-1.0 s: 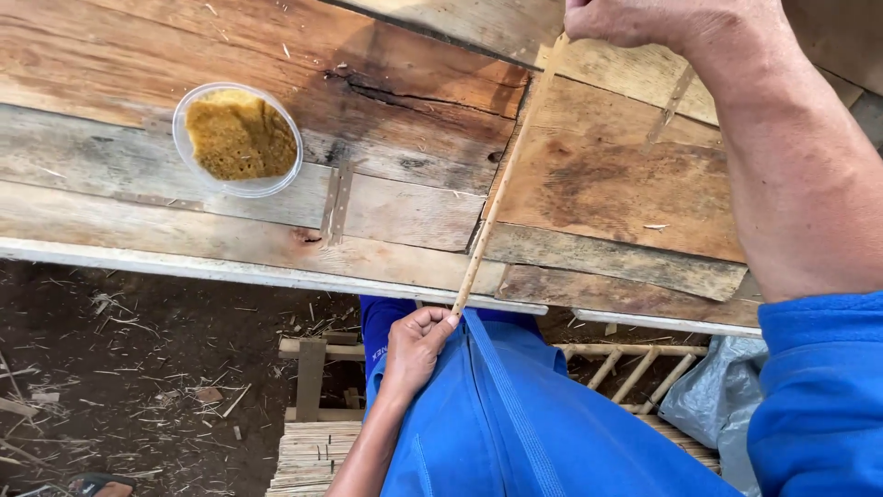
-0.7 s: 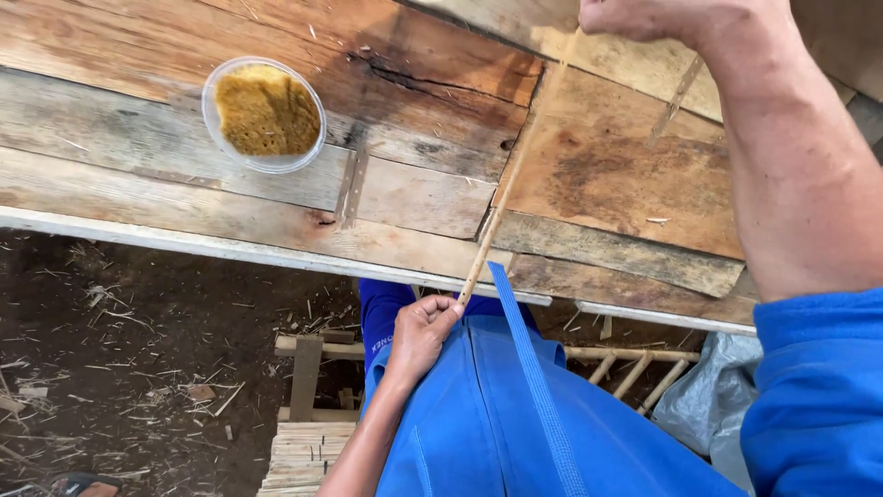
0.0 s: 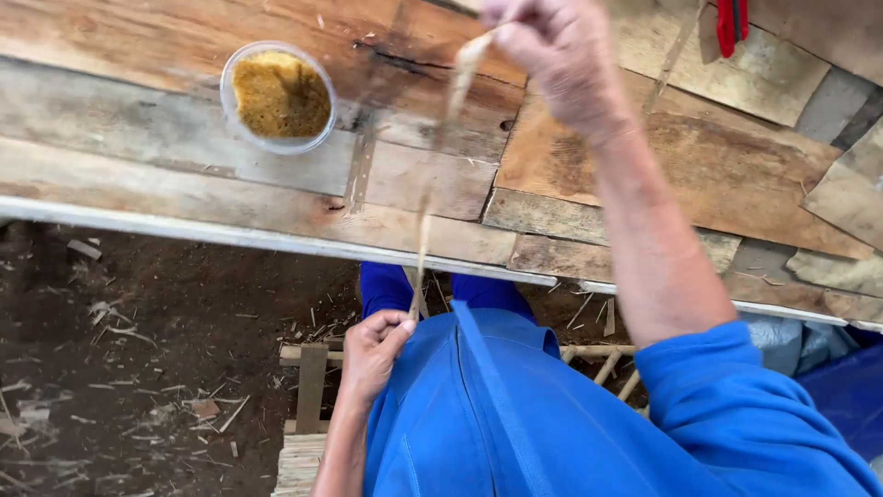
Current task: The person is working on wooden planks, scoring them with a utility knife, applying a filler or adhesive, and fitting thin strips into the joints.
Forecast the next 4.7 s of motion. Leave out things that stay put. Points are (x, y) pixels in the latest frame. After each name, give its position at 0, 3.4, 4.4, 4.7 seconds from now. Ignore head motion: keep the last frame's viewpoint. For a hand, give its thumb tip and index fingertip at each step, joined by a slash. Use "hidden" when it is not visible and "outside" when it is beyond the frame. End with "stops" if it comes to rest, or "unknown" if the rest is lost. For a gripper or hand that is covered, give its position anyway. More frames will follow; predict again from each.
long perforated brown paper tape strip: (436, 166) (501, 154) (489, 180) (486, 183)
left hand: (414, 321)/(417, 323) (468, 274)/(466, 285) (453, 275)/(466, 272) (455, 272)/(467, 274)
right hand: (502, 29)/(500, 22) (567, 52)/(565, 48) (506, 109)/(519, 71) (522, 115)/(516, 109)

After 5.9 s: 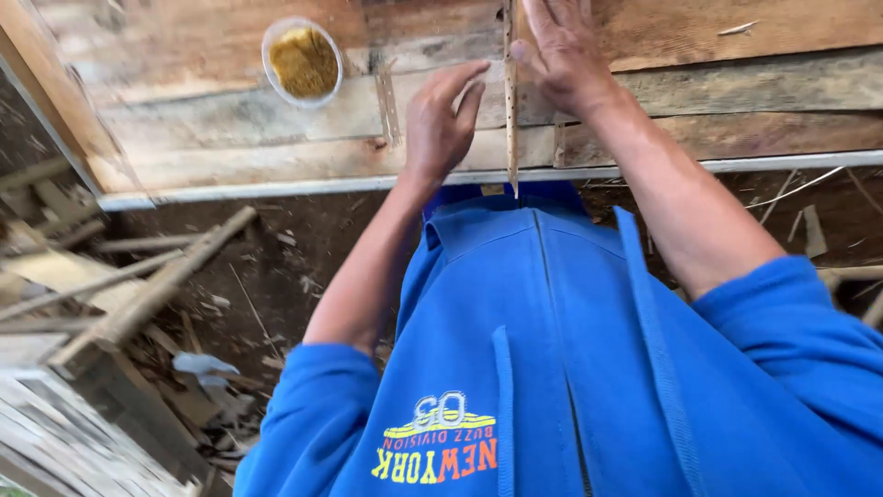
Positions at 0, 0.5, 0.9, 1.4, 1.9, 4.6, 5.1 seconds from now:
long perforated brown paper tape strip: (510, 86) (513, 111) (508, 114) (509, 116) (505, 114) (504, 174) (501, 180)
left hand: (481, 85)/(487, 64) (533, 67)/(566, 44) (526, 85)/(545, 91) (516, 84)/(546, 86) (517, 88)/(551, 86) unknown
right hand: (510, 43)/outside (520, 188)/(521, 193) (509, 184)/(506, 187) (512, 186)/(510, 189) (510, 181)/(506, 188) (508, 194)/(503, 191) (503, 196)/(500, 192)

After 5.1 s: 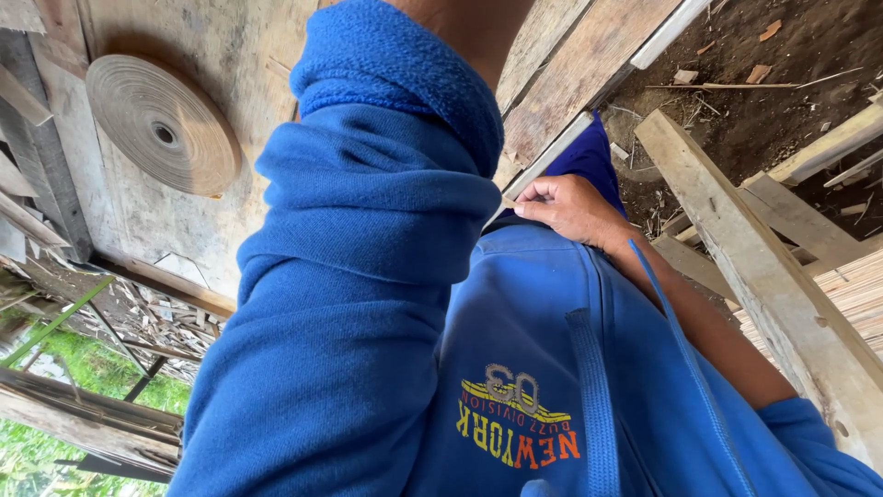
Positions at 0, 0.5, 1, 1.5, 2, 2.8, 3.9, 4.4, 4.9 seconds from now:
long perforated brown paper tape strip: (505, 202) (424, 158) (431, 162) (440, 154) (454, 158) (455, 158) (451, 164) (444, 169) (446, 159)
right hand: (516, 213)/(516, 208) (523, 213)/(521, 212) (520, 223)/(515, 216) (533, 234)/(517, 215) (550, 219)/(529, 206) (550, 212)/(534, 201) (533, 236)/(520, 216) (529, 243)/(512, 222) (524, 242)/(509, 223)

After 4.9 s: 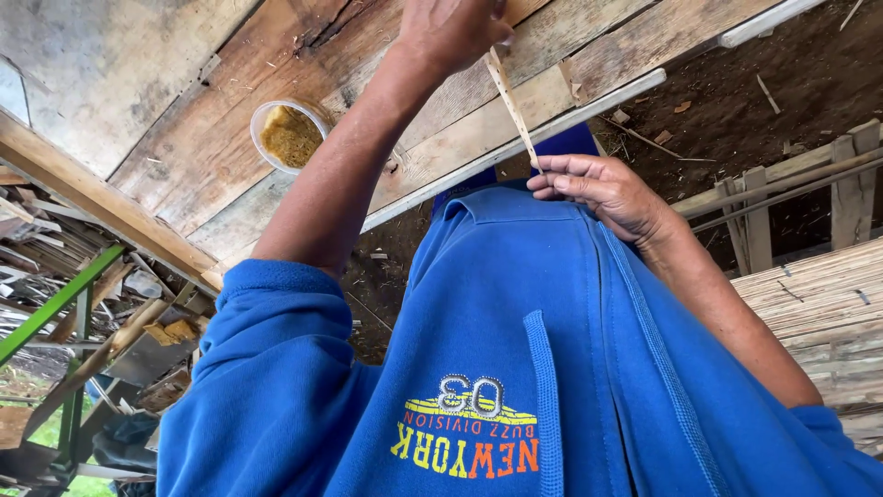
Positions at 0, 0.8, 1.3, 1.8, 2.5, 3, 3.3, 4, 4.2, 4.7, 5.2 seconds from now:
long perforated brown paper tape strip: (497, 69) (528, 40) (537, 35) (548, 35) (547, 60) (578, 68) (587, 74) (571, 113) (566, 127) (527, 129) (498, 132)
left hand: (510, 37)/(498, 20) (498, 16)/(489, 15) (481, 21)/(490, 17) (486, 30)/(494, 22) (484, 66)/outside (495, 80)/outside (499, 91)/outside (510, 89)/outside (521, 93)/outside (510, 79)/outside (509, 82)/outside
right hand: (557, 183)/(534, 164) (557, 169)/(537, 155) (553, 164)/(534, 154) (551, 163)/(534, 153) (544, 162)/(526, 152) (540, 152)/(526, 151) (538, 152)/(525, 151) (525, 152)/(520, 152) (539, 164)/(527, 148) (575, 175)/(562, 160) (515, 96)/(519, 100)

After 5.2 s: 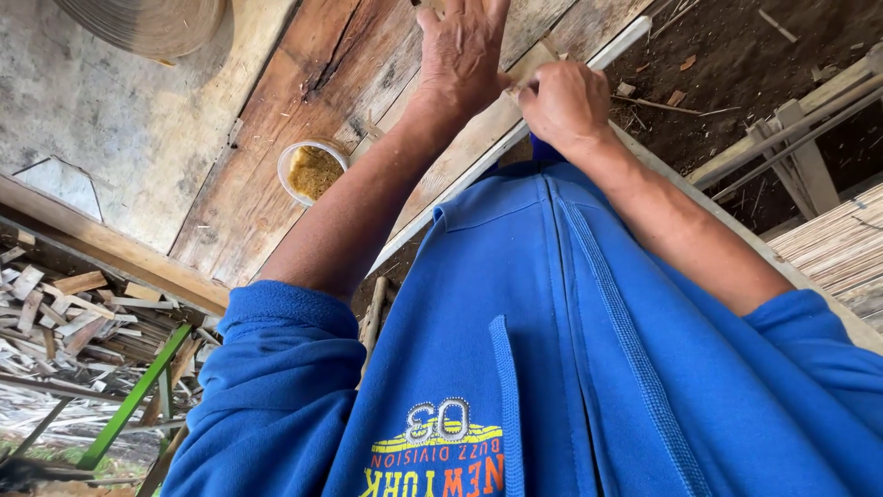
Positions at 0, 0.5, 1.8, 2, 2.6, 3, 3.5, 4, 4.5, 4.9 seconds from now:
long perforated brown paper tape strip: (508, 91) outside outside stops
short piece of perforated brown paper tape: hidden hidden (590, 96) (615, 79) (644, 69) (634, 69) (663, 61) stops
left hand: (509, 75)/outside (519, 82)/(489, 3) (524, 80)/outside (527, 86)/(503, 0) (525, 74)/(474, 12) (513, 36)/outside outside outside unknown
right hand: (517, 86)/(522, 89) (510, 85)/(527, 96) (589, 73)/(585, 74) (622, 61)/(628, 53) (661, 47)/(653, 49) (651, 43)/(643, 44) (684, 37)/(673, 36) (687, 38)/(673, 37) (698, 26)/(683, 26) (693, 31)/(679, 32)

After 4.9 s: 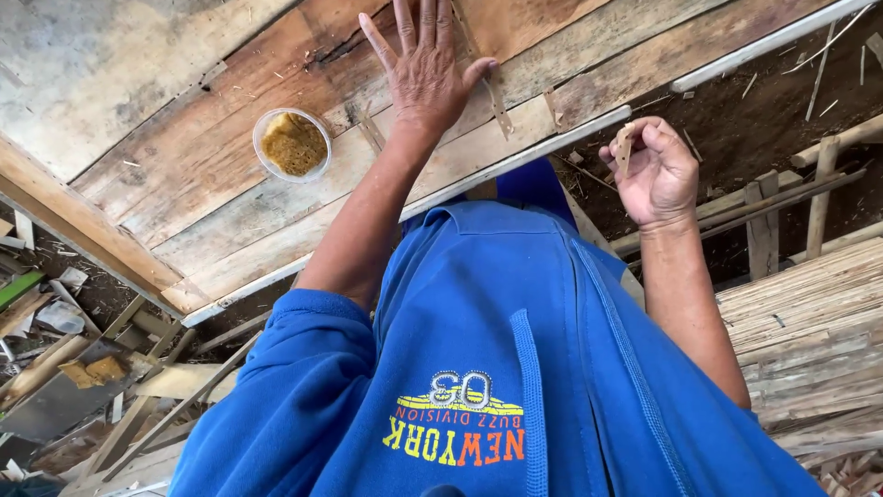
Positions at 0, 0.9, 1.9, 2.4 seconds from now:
short piece of perforated brown paper tape: (622, 148) (646, 89) (771, 5) outside
left hand: (502, 58)/outside (597, 131)/(599, 116) (756, 35)/(765, 42) (777, 29)/(768, 37)
right hand: (646, 133)/(636, 130) (665, 88)/(662, 70) (788, 5)/outside outside

